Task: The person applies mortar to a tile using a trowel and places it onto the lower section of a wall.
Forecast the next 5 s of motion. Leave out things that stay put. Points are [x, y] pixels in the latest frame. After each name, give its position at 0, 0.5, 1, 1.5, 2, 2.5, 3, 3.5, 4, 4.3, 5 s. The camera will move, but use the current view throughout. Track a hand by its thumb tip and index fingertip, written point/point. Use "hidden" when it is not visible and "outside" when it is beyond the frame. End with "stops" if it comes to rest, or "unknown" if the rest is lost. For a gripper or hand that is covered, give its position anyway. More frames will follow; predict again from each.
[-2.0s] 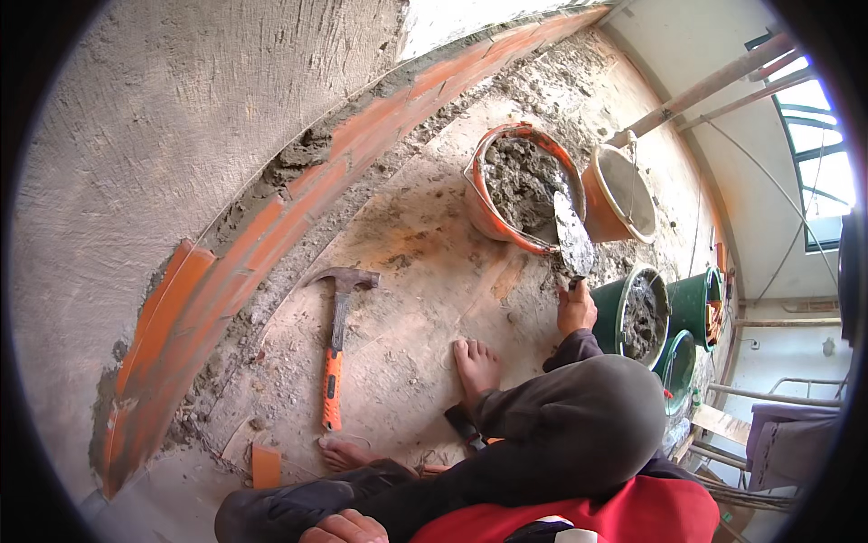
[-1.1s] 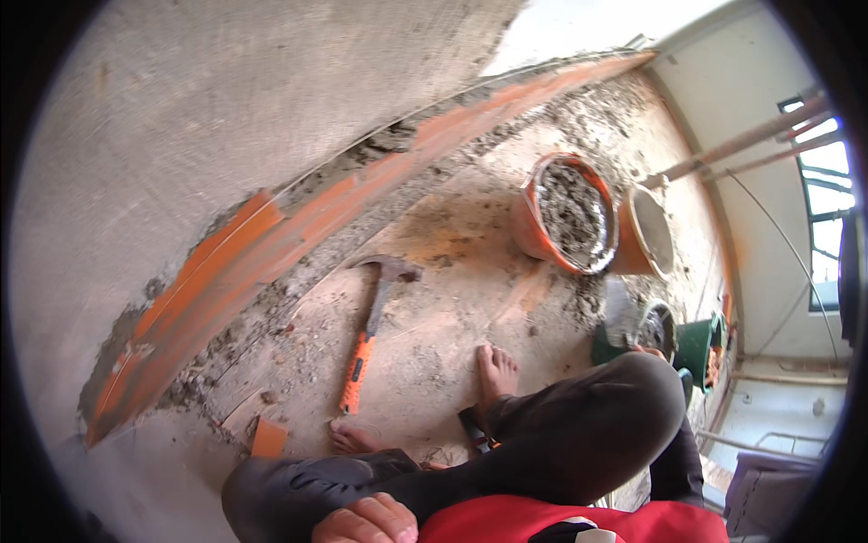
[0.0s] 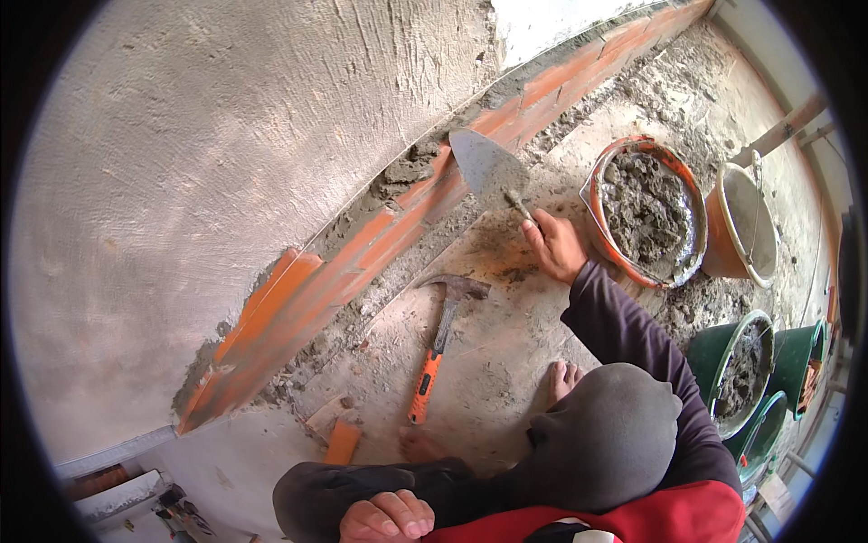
pointed steel trowel with wooden handle: [499, 182] [494, 210] [492, 184] [483, 226] [428, 244] [478, 203] [488, 203] [455, 209] [453, 201] [481, 175] [518, 175]
left hand: outside/[395, 529] outside/[393, 523] outside/[391, 528] outside/[387, 534] outside outside outside/[385, 542] outside outside outside outside
right hand: [524, 226]/[535, 232] [528, 250]/[543, 252] [516, 222]/[534, 225] [515, 263]/[523, 280] [464, 280]/[478, 286] [504, 238]/[519, 233] [515, 241]/[531, 249] [508, 219]/[536, 216] [511, 212]/[536, 213] [539, 178]/[560, 181] [566, 182]/[584, 193]

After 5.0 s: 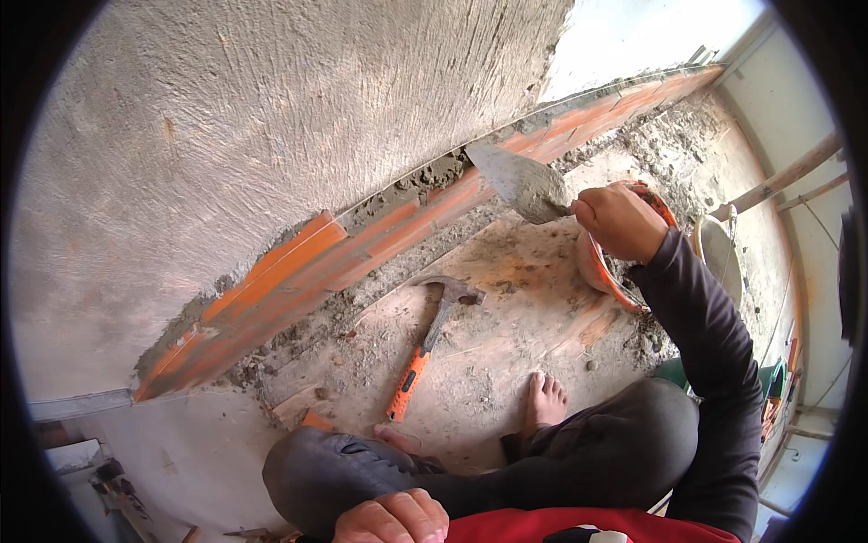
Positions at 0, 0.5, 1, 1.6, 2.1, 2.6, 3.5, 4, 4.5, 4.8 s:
pointed steel trowel with wooden handle: [537, 193] [532, 195] [430, 254] [407, 266] [483, 233] [468, 239] [505, 219] [502, 215] [488, 211] [479, 223]
left hand: outside outside/[407, 539] outside/[388, 520] outside/[383, 522] outside/[386, 534] outside outside outside outside outside
right hand: [579, 205]/[589, 217] [577, 210]/[585, 220] [441, 282]/[434, 301] [408, 317]/[420, 319] [520, 260]/[535, 273] [506, 262]/[533, 278] [548, 235]/[566, 242] [539, 222]/[576, 242] [524, 215]/[558, 232] [517, 229]/[553, 250]

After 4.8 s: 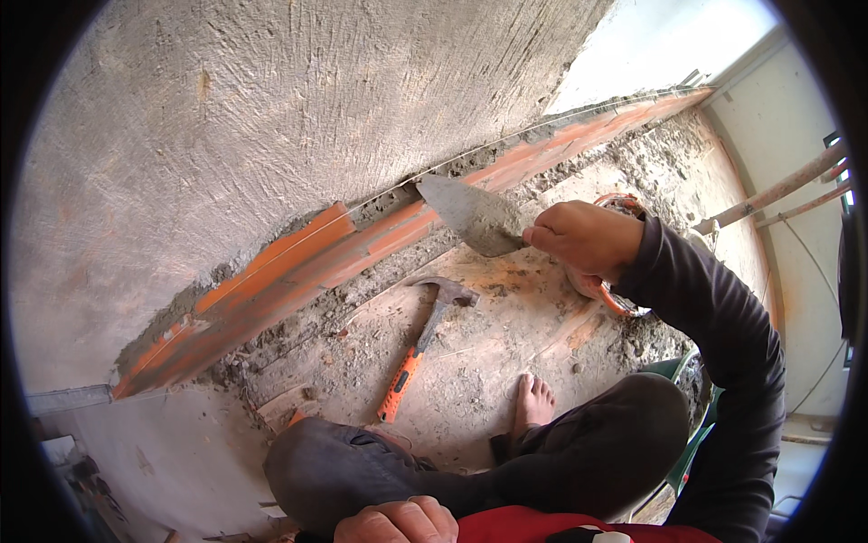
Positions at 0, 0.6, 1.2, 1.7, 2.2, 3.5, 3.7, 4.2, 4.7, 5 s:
pointed steel trowel with wooden handle: [490, 225] [544, 288] [497, 233] [494, 223] [500, 229] [479, 211] [483, 220] [475, 238] [477, 215] [522, 196]
left hand: outside outside outside outside outside outside/[454, 512] outside/[455, 516] outside/[452, 522] outside outside
right hand: [527, 233]/[557, 254] [581, 302]/[588, 328] [531, 245]/[544, 275] [531, 257]/[548, 261] [521, 274]/[530, 259] [505, 245]/[510, 246] [506, 252]/[512, 254] [503, 273]/[510, 272] [527, 232]/[537, 237] [564, 210]/[577, 215]

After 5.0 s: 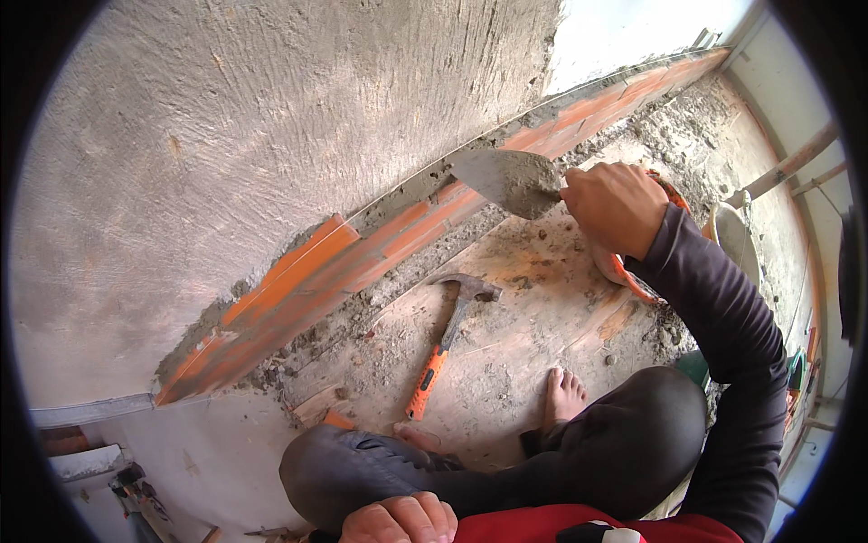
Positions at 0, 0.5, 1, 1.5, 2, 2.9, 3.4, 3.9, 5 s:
pointed steel trowel with wooden handle: [525, 185] [556, 171] [490, 218] [512, 193] [522, 215] [553, 175] [568, 167] [511, 185] [484, 228]
left hand: outside outside outside/[412, 528] outside/[420, 497] outside/[416, 503] outside outside outside/[393, 536] outside/[409, 524]
right hand: [570, 194]/[586, 198] [597, 182]/[613, 189] [513, 262]/[528, 253] [525, 232]/[535, 232] [547, 253]/[558, 261] [595, 184]/[608, 191] [608, 188]/[617, 191] [523, 226]/[529, 236] [509, 262]/[520, 261]

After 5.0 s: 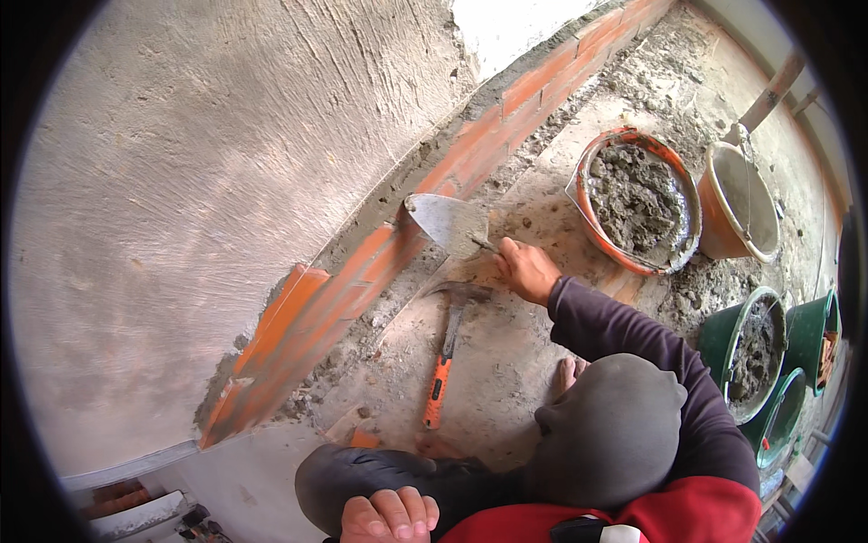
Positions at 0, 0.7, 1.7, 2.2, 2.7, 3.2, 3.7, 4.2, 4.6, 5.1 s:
pointed steel trowel with wooden handle: [462, 231] [440, 226] [676, 209] [716, 218] [710, 228] [703, 217] [685, 205] [709, 235] [674, 246] [662, 238]
left hand: outside/[373, 536] outside/[398, 517] [279, 471]/[263, 439] [297, 436]/[318, 410] [361, 468]/[371, 453] [419, 478]/[428, 453] [478, 436]/[488, 432] [513, 443]/[511, 443] [514, 437]/[512, 440] [517, 422]/[520, 413]
right hand: [495, 260]/[507, 256] [482, 252]/[493, 245] [713, 261]/[717, 255] [753, 242]/[757, 241] [747, 224]/[751, 216] [745, 223]/[751, 229] [723, 233]/[727, 234] [736, 247]/[746, 254] [711, 256]/[724, 272] [696, 301]/[684, 302]

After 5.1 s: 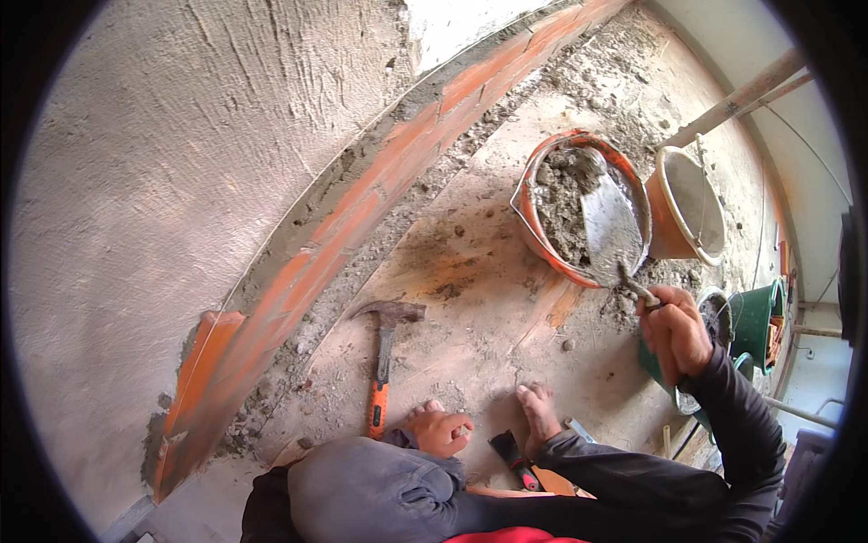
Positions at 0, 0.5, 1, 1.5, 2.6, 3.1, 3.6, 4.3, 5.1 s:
pointed steel trowel with wooden handle: [617, 252] [538, 233] [427, 220] [403, 228] [378, 246] [362, 280] [390, 252] [422, 229] [382, 238]
right hand: [653, 317]/[640, 318] [455, 301]/[465, 275] [414, 296]/[411, 295] [443, 264]/[440, 303] [408, 287]/[406, 320] [389, 333]/[405, 364] [426, 320]/[440, 336] [450, 271]/[442, 298] [392, 300]/[406, 306]

